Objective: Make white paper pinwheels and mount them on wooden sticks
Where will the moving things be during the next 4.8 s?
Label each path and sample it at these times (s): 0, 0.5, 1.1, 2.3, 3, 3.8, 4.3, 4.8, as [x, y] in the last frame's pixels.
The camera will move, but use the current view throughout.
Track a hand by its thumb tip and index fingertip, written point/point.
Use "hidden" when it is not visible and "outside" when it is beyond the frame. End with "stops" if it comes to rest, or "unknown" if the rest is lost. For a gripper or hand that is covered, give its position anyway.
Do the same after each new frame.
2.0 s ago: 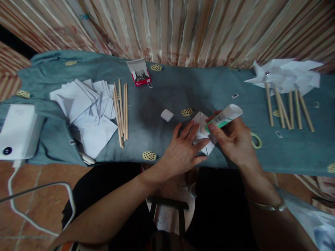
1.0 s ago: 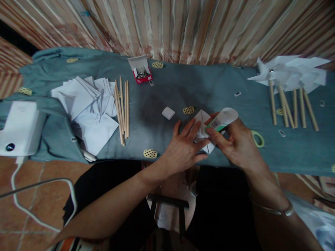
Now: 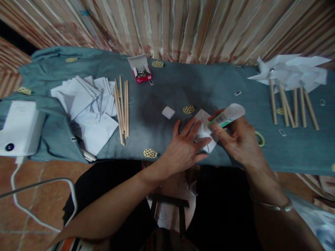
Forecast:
glue tube with green label: [226, 117] [222, 118] [222, 121] [239, 114] [230, 113] [226, 115] [223, 115] [223, 117]
white glue cap: [168, 112] [168, 112] [168, 112] [168, 112] [172, 114] [192, 123] stops
left hand: [207, 157]/[209, 139] [208, 157]/[209, 139] [208, 157]/[210, 138] [207, 156]/[209, 140] [166, 119]/[177, 108] [200, 130]/[198, 116] [199, 131]/[197, 117] [197, 130]/[196, 118]
right hand: [211, 126]/[212, 117] [207, 126]/[210, 118] [208, 129]/[210, 121] [218, 122]/[223, 112] [233, 113]/[233, 111] [232, 112]/[226, 114] [226, 114]/[220, 115] [223, 117]/[221, 117]

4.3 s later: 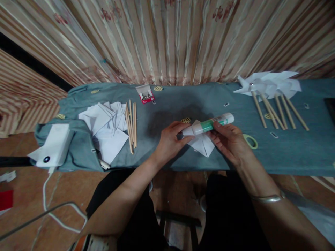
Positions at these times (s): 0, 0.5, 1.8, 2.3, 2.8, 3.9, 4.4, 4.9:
glue tube with green label: [213, 123] [212, 125] [176, 125] stops
white glue cap: [187, 132] [187, 132] [162, 131] stops
left hand: [195, 137]/[192, 126] [193, 137]/[191, 127] [194, 152]/[196, 142] [202, 151]/[202, 148] [203, 152]/[204, 150] [201, 151]/[204, 149] stops
right hand: [213, 122]/[210, 123] [210, 125]/[211, 125] [217, 146]/[210, 142] [216, 150]/[209, 145] [208, 150]/[208, 150] [207, 146]/[207, 148] [206, 146]/[207, 147] [207, 146]/[203, 142]

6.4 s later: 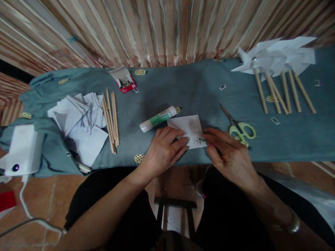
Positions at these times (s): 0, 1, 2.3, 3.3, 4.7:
white pinwheel paper: [187, 132] [190, 140] stops
left hand: [187, 148]/[188, 141] [187, 157]/[188, 154] [188, 158]/[193, 151] [189, 160]/[191, 155] [181, 158]/[179, 152]
right hand: [210, 143]/[201, 137] [202, 153]/[198, 148] [196, 144]/[197, 146] [197, 147]/[192, 143] [197, 151]/[187, 145]

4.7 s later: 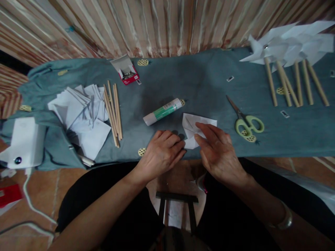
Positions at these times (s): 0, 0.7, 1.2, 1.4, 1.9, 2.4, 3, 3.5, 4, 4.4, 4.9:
white pinwheel paper: [196, 131] [196, 133] [197, 133] [198, 134] [194, 136] [192, 135] [193, 140] stops
left hand: [186, 151]/[184, 146] [182, 156]/[184, 146] [193, 154]/[200, 147] [190, 149]/[194, 144] [197, 158]/[195, 147] [189, 150]/[192, 148] [187, 155]/[191, 152] [189, 158]/[196, 151] stops
right hand: [203, 144]/[192, 139] [202, 145]/[191, 141] [214, 133]/[204, 125] [217, 130]/[206, 122] [217, 138]/[207, 135] [210, 151]/[204, 137] [204, 152]/[202, 151] [200, 145]/[198, 147] [199, 142]/[198, 145] [199, 142]/[198, 145] [198, 142]/[198, 143]

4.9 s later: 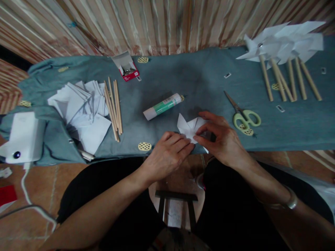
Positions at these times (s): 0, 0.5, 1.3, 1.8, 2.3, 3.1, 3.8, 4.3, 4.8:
left hand: [189, 152]/[194, 146] [189, 151]/[193, 147] [189, 152]/[194, 144] [194, 146]/[196, 143] [194, 147]/[195, 143] [194, 146]/[191, 139] [190, 145]/[190, 144] [189, 149]/[189, 148] [190, 151]/[197, 143]
right hand: [197, 136]/[197, 136] [196, 136]/[194, 136] [200, 142]/[188, 136] [204, 139]/[193, 134] [200, 140]/[190, 136] [213, 136]/[202, 131] [207, 145]/[203, 135] [205, 143]/[203, 142] [199, 138]/[198, 138]

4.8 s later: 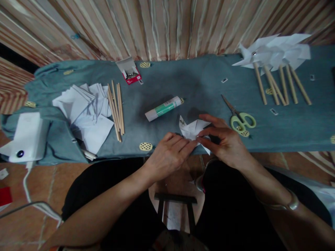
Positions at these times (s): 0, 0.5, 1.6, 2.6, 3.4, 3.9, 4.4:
white pinwheel paper: [194, 134] [193, 133] [193, 133] [192, 133] [193, 132] [194, 131] [190, 121]
left hand: [189, 151]/[196, 144] [192, 153]/[194, 148] [193, 153]/[194, 150] [192, 153]/[193, 150] [185, 136]/[183, 128] [187, 130]/[190, 131] [194, 125]/[187, 112]
right hand: [198, 138]/[197, 139] [197, 136]/[196, 139] [198, 137]/[196, 137] [197, 144]/[191, 139] [201, 140]/[191, 138] [202, 139]/[192, 136] [193, 141]/[187, 122]

